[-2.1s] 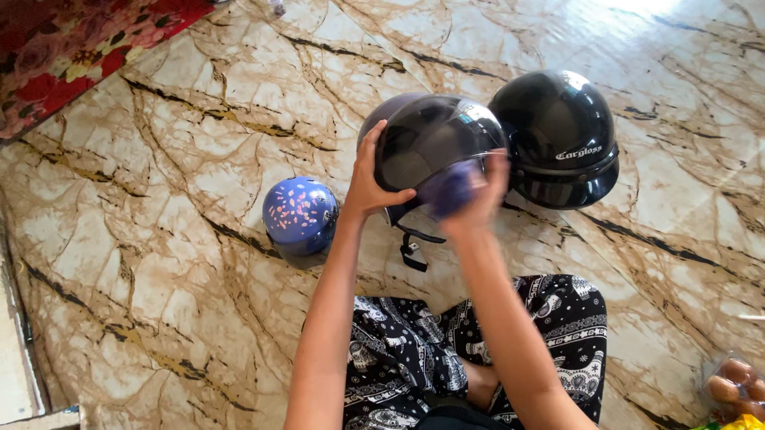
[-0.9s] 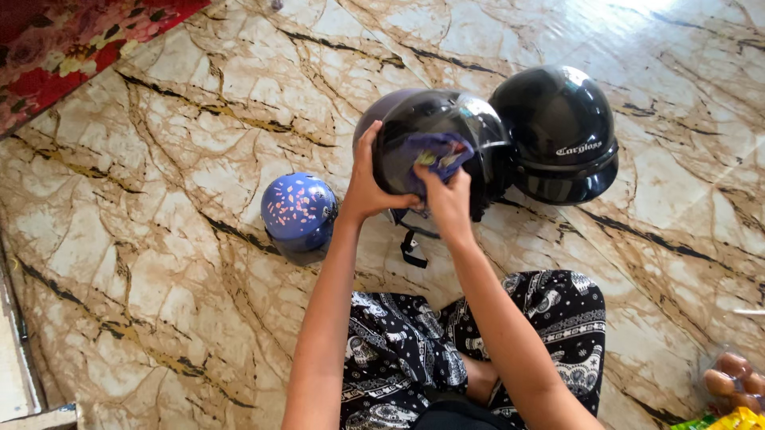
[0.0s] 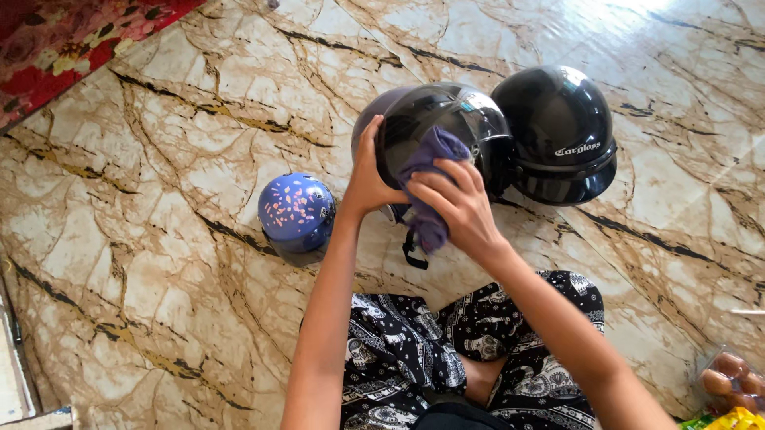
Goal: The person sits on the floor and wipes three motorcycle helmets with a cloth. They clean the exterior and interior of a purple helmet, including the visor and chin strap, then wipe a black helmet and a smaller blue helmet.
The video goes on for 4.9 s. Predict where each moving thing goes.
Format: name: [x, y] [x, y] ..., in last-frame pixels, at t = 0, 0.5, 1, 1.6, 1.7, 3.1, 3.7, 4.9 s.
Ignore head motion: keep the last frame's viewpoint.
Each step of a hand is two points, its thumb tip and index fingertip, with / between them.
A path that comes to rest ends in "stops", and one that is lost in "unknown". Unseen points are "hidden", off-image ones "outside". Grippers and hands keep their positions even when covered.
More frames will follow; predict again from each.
purple-blue cloth: [430, 177] [424, 165] [494, 124] [453, 144] [482, 122] [434, 146] [447, 136] [398, 153]
left hand: [417, 192]/[377, 115] [414, 177]/[379, 109] [414, 181]/[372, 112] [415, 181]/[372, 112] [413, 178]/[370, 110] [410, 181]/[367, 111] [411, 181]/[364, 113] [403, 184]/[360, 118]
right hand: [425, 205]/[429, 186] [417, 189]/[414, 169] [495, 136]/[490, 108] [457, 159]/[452, 139] [472, 139]/[471, 116] [433, 166]/[432, 148] [439, 166]/[444, 143] [398, 178]/[396, 157]

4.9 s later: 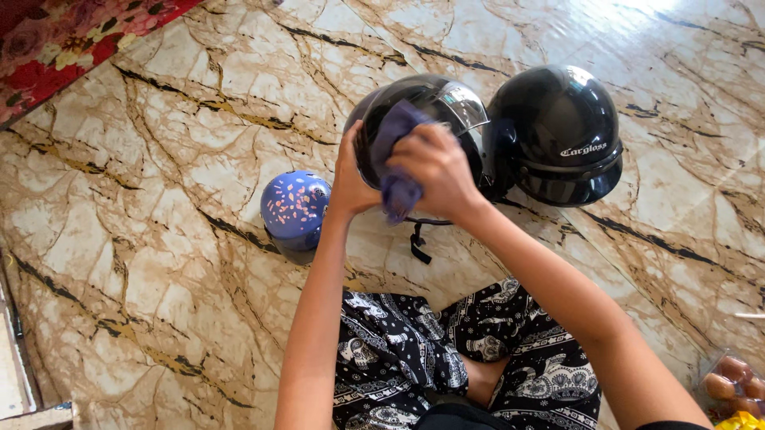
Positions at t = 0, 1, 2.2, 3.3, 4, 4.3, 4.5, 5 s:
purple helmet with visor: [421, 140] [427, 146] [417, 163] [403, 172] [430, 153] [440, 142] [440, 141] [432, 194]
purple-blue cloth: [398, 155] [393, 149] [471, 101] [489, 188] [472, 211] [477, 199] [472, 203] [504, 224]
left hand: [403, 186]/[360, 119] [401, 180]/[376, 122] [415, 232]/[377, 149] [388, 247]/[338, 171] [407, 219]/[381, 134] [413, 194]/[365, 139] [408, 194]/[360, 168] [385, 201]/[374, 201]
right hand: [398, 180]/[396, 160] [386, 186]/[391, 163] [466, 103]/[474, 105] [482, 182]/[486, 178] [460, 206]/[484, 195] [464, 179]/[484, 180] [469, 184]/[482, 185] [481, 204]/[505, 196]

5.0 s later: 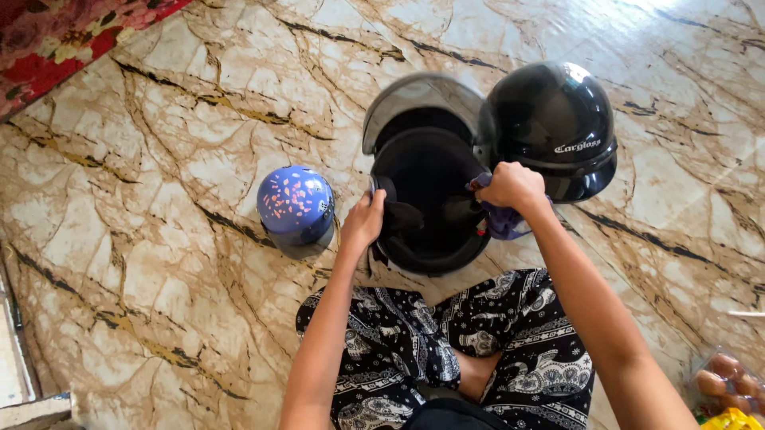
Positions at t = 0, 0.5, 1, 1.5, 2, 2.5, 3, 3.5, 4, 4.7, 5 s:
purple helmet with visor: [428, 185] [428, 184] [422, 177] [416, 168] [417, 174] [419, 171] [417, 175] [429, 183] [431, 190] [436, 188] [439, 187]
purple-blue cloth: [500, 215] [491, 211] [483, 321] [419, 223] [459, 211] [408, 232] [466, 211] [455, 210] [378, 175] [387, 169] [427, 138]
left hand: [381, 191]/[371, 193] [406, 215]/[378, 176] [383, 210]/[392, 181] [389, 197]/[373, 165] [381, 192]/[375, 168] [387, 191]/[380, 172] [384, 198]/[374, 177] [401, 221]/[385, 192] [400, 235]/[390, 205] [406, 238]/[398, 209] [405, 236]/[397, 209]
right hand: [477, 196]/[500, 187] [467, 192]/[496, 185] [468, 298]/[471, 287] [410, 241]/[412, 217] [462, 227]/[446, 219] [405, 254]/[401, 227] [461, 237]/[454, 223] [454, 207]/[454, 191] [382, 184]/[373, 173] [396, 176]/[383, 169] [435, 139]/[428, 129]

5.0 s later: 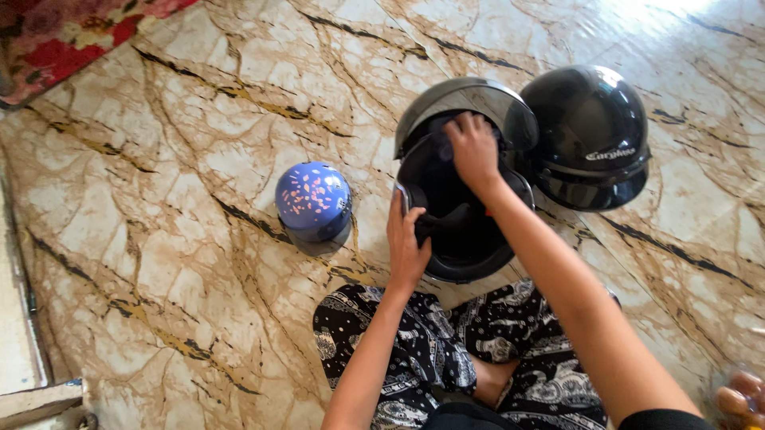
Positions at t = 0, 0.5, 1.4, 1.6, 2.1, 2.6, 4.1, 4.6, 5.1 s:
purple helmet with visor: [464, 189] [463, 191] [470, 189] [473, 189] [476, 192] [464, 190] [448, 180] [434, 174] [428, 175]
purple-blue cloth: [449, 139] [487, 142] [493, 133] [516, 138] [431, 154] [479, 151] [525, 256] [505, 235] [512, 237]
left hand: [426, 237]/[420, 210] [429, 233]/[423, 207] [432, 230]/[426, 203] [432, 231]/[429, 206] [434, 239]/[434, 212] [428, 235]/[423, 209] [416, 218]/[406, 185] [459, 219]/[434, 190] [424, 187]/[445, 169]
right hand: [458, 139]/[451, 129] [486, 145]/[489, 134] [479, 145]/[477, 133] [493, 156]/[500, 148] [429, 179]/[415, 168] [490, 172]/[479, 166] [501, 226]/[539, 180] [493, 199]/[495, 172] [497, 202]/[512, 173]

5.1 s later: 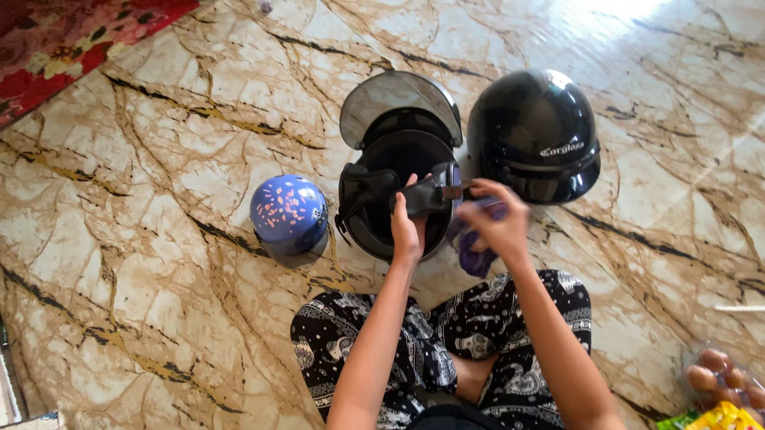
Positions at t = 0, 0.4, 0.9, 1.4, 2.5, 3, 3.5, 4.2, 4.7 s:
purple helmet with visor: [400, 179] [414, 176] [414, 180] [410, 182] [407, 180] [407, 178] [405, 181] [393, 190] [420, 180]
purple-blue cloth: [480, 234] [448, 220] [418, 225] [451, 215] [449, 214] [445, 208] [466, 208] [460, 209] [468, 353]
left hand: [397, 191]/[417, 172] [392, 200]/[424, 178] [389, 201]/[411, 176] [382, 198]/[396, 172] [376, 203]/[386, 175] [374, 204]/[388, 177] [377, 207]/[391, 181] [374, 210]/[392, 184] [388, 207]/[406, 181]
right hand: [464, 202]/[477, 173] [407, 230]/[405, 204] [412, 238]/[405, 208] [443, 233]/[434, 209] [446, 229]/[442, 212] [452, 214]/[447, 194] [462, 213]/[465, 196] [454, 212]/[460, 204] [447, 251]/[460, 210]

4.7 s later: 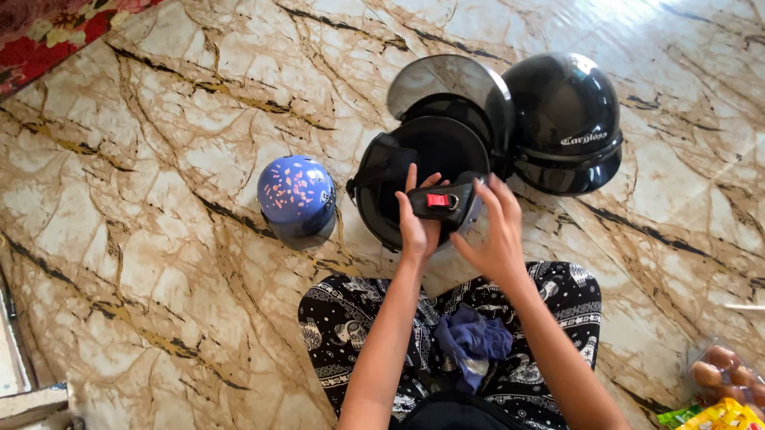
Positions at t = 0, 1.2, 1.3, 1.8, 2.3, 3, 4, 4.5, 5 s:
purple helmet with visor: [428, 167] [423, 189] [419, 187] [410, 186] [415, 188] [411, 185] [413, 189] [412, 200] [414, 213]
purple-blue cloth: [471, 343] [471, 343] [471, 343] [424, 208] [426, 186] [459, 256] [474, 376] stops
left hand: [395, 194]/[413, 168] [401, 171]/[396, 166] [398, 169]/[395, 166] [393, 172]/[395, 169] [391, 172]/[394, 166] [373, 171]/[380, 152] [394, 200]/[389, 184] [389, 206]/[373, 164] [392, 221]/[401, 213]
right hand: [454, 239]/[469, 198] [467, 254]/[489, 227] [444, 327]/[449, 291] [420, 200]/[425, 172] [437, 151]/[432, 152] [447, 234]/[450, 220] [461, 268]/[454, 263] [436, 171]/[416, 132] [456, 170]/[445, 150]

